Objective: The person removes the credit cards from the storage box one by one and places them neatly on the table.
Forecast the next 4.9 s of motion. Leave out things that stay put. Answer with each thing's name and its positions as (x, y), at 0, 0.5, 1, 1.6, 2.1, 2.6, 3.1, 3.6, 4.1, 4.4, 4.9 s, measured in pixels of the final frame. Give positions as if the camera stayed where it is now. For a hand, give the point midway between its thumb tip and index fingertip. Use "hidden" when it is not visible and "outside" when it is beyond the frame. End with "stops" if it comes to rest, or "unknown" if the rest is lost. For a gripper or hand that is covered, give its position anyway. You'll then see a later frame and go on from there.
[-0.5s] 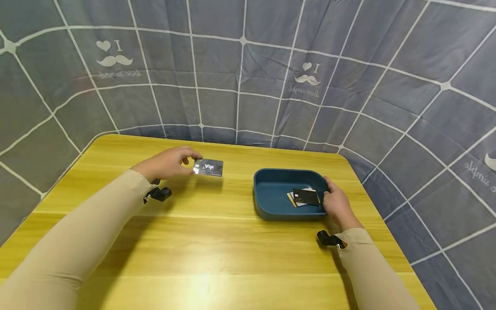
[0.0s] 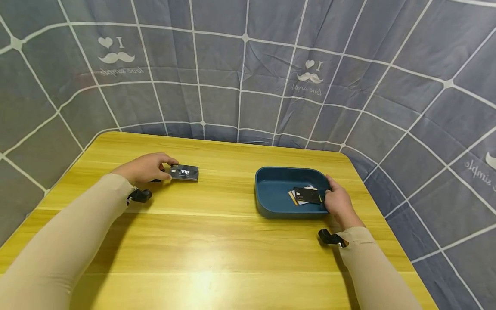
black VIP card: (184, 173) (179, 175) (178, 174) (179, 174) (177, 174) (176, 176) (176, 176) (176, 176) (177, 176) (173, 176) (173, 176)
left hand: (173, 171) (167, 175) (166, 175) (167, 175) (165, 175) (164, 176) (163, 176) (164, 176) (166, 173) (182, 159) (242, 155)

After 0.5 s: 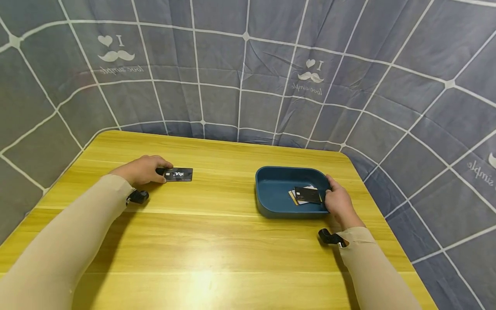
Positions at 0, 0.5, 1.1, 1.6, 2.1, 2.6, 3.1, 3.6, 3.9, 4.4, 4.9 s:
left hand: (167, 174) (166, 174) (167, 174) (165, 174) (163, 175) (163, 175) (163, 175) (166, 172) (182, 158) (242, 154) (288, 162)

